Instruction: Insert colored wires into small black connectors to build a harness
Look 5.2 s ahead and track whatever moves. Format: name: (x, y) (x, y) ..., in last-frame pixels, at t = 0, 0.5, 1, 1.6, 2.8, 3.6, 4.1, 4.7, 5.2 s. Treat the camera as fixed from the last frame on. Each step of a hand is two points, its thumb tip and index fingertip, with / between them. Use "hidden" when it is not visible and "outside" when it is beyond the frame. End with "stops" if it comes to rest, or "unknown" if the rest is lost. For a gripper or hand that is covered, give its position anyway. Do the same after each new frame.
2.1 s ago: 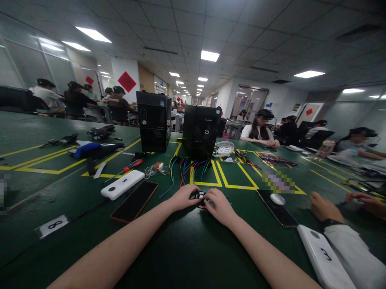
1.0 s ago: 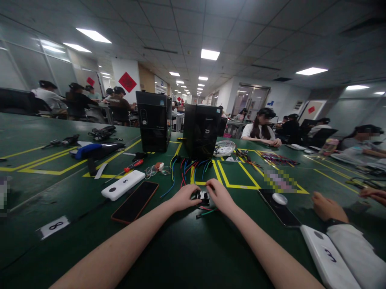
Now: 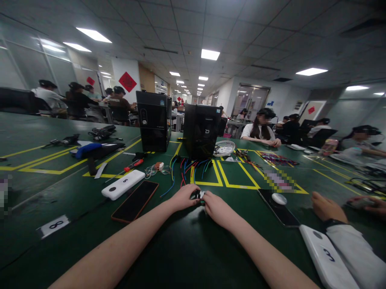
black connector with red, blue and green wires: (201, 197) (203, 198) (204, 197) (239, 179) (246, 181) stops
right hand: (206, 204)/(201, 202) (205, 201)/(205, 197) (207, 202)/(209, 198) (238, 177)/(243, 181) (248, 175)/(248, 174) (253, 178)/(253, 175) (249, 180)/(248, 179) stops

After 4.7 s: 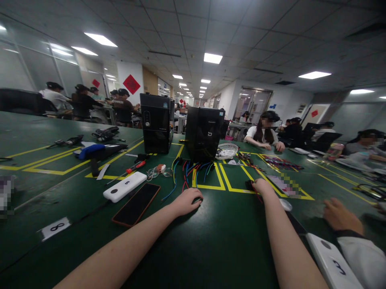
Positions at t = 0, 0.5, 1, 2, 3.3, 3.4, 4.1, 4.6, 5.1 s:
black connector with red, blue and green wires: (250, 185) (252, 186) (249, 188) (207, 208) (201, 200) stops
left hand: (202, 202)/(204, 200) (202, 202)/(204, 200) (202, 202)/(204, 200) (209, 216)/(211, 205) (205, 208)/(203, 198) stops
right hand: (253, 185)/(253, 186) (252, 183)/(253, 185) (246, 189)/(246, 191) (215, 203)/(213, 205) (207, 204)/(202, 193) (202, 208)/(199, 195) (200, 212)/(198, 197) (205, 202)/(202, 202) (206, 202)/(203, 202)

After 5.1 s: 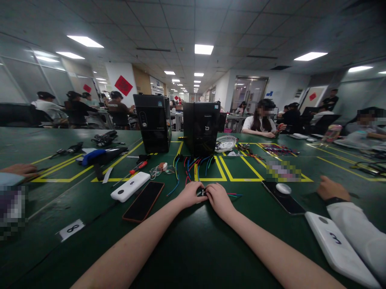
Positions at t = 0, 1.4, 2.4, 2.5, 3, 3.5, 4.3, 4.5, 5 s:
right hand: (208, 193)/(205, 194) (208, 194)/(206, 194) (215, 193)/(211, 192) (215, 192)/(211, 193) (215, 190)/(212, 193) (207, 203)/(206, 203) (213, 190)/(209, 191) stops

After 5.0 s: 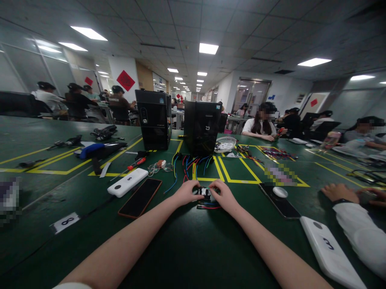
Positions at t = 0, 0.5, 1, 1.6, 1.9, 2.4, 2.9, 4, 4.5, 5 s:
black connector with red, blue and green wires: (204, 193) (202, 192) (198, 191) (212, 191) (227, 183) (231, 181) stops
black connector with blue and green wires: (201, 157) (201, 157) (201, 157) (201, 157) (201, 157) (213, 184) (212, 188) (202, 194) stops
loose blue wire: hidden hidden hidden hidden hidden (220, 234) (241, 254) stops
left hand: (203, 198)/(200, 189) (202, 197)/(200, 189) (203, 196)/(204, 188) (199, 176)/(197, 174) (202, 176)/(200, 180) (231, 241)/(220, 239) (204, 192)/(208, 187) (206, 202)/(203, 191) stops
right hand: (211, 189)/(209, 189) (207, 205)/(206, 205) (204, 209)/(200, 195) (215, 196)/(213, 190) (228, 187)/(227, 183) (232, 185)/(232, 180) (211, 189)/(213, 184) (206, 190)/(208, 193) stops

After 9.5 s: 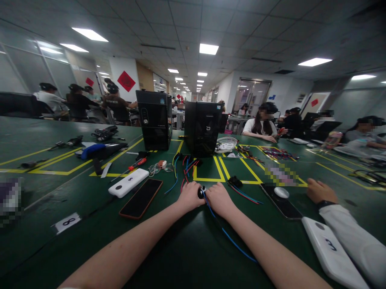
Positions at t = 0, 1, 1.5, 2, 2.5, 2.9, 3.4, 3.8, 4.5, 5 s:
right hand: (207, 195)/(209, 198) (206, 196)/(208, 198) (205, 196)/(208, 195) (204, 195)/(203, 194) (200, 190)/(203, 191) (203, 184)/(202, 184) (214, 186)/(215, 187) (207, 192)/(207, 194) stops

